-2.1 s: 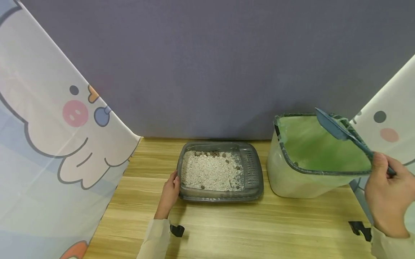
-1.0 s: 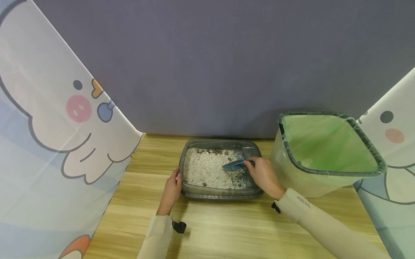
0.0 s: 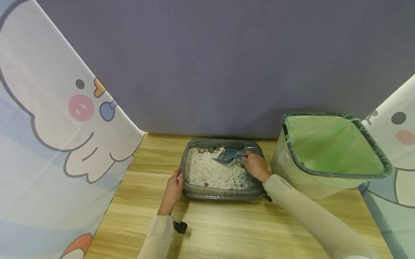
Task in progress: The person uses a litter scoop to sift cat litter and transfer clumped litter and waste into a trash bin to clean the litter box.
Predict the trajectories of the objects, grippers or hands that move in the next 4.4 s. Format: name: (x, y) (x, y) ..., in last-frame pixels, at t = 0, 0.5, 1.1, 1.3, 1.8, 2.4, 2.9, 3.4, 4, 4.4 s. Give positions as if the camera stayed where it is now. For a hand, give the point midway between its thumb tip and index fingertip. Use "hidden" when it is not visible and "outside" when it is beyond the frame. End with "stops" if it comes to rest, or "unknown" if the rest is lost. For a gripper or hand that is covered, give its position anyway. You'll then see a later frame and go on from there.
blue litter scoop: (229, 156) (222, 154) (208, 154) (204, 155) (209, 153) (218, 150) (224, 148) (244, 135) (335, 119) (345, 138)
right hand: (244, 157) (234, 153) (222, 153) (217, 155) (225, 156) (239, 157) (245, 155) (274, 145) (377, 137) (386, 156)

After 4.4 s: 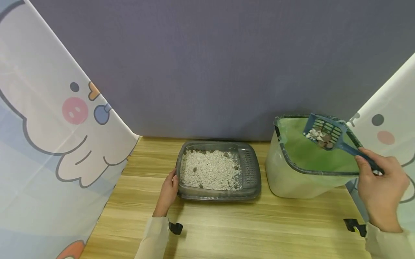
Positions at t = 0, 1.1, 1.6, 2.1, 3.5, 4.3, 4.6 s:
blue litter scoop: (333, 137) (244, 159) (234, 173) (232, 179) (223, 182) (202, 175) (207, 168)
right hand: (370, 153) (265, 165) (239, 167) (228, 166) (234, 183) (214, 181) (222, 177)

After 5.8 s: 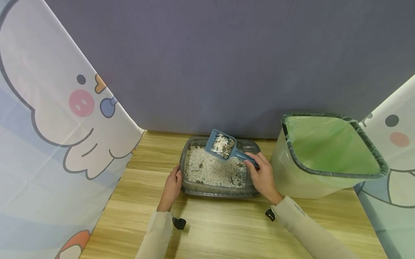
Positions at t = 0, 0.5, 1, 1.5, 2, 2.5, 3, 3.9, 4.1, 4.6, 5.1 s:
blue litter scoop: (228, 148) (229, 147) (225, 152) (233, 144) (249, 134) (339, 125) (369, 133) (265, 146) (242, 159) (226, 171) (211, 170)
right hand: (246, 159) (248, 159) (249, 157) (254, 154) (277, 147) (373, 150) (411, 162) (300, 163) (264, 168) (237, 174) (221, 175)

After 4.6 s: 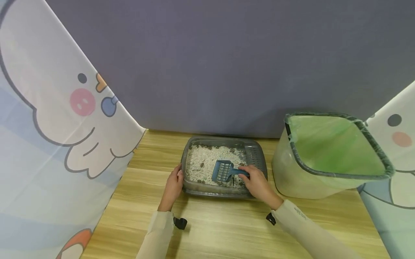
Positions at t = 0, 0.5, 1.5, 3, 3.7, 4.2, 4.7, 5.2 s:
blue litter scoop: (228, 171) (212, 170) (205, 170) (228, 143) (236, 138) (241, 137) (288, 124) (356, 134)
right hand: (239, 174) (222, 175) (217, 173) (248, 154) (260, 149) (269, 145) (325, 139) (396, 156)

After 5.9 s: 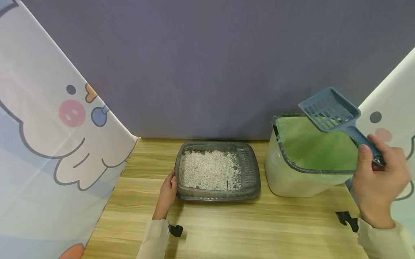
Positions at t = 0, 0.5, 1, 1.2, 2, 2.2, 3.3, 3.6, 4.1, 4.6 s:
blue litter scoop: (340, 119) (245, 152) (235, 167) (232, 168) (229, 156) (229, 156) (209, 156) (207, 156) (203, 156) (200, 155)
right hand: (375, 142) (273, 160) (247, 169) (243, 168) (239, 160) (239, 154) (224, 156) (221, 154) (216, 155) (214, 153)

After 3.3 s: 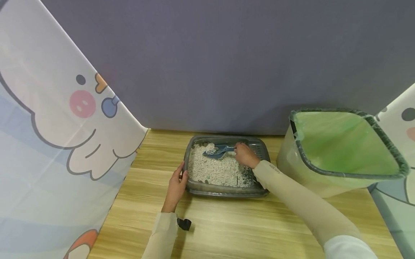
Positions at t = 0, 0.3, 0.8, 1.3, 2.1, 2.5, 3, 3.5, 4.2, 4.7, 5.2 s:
blue litter scoop: (219, 152) (217, 151) (213, 151) (210, 150) (205, 153) (206, 153) (213, 150) (221, 141) (234, 135) (296, 125) (366, 127)
right hand: (235, 152) (232, 150) (227, 150) (224, 148) (219, 153) (220, 154) (233, 154) (244, 150) (262, 146) (336, 146) (413, 153)

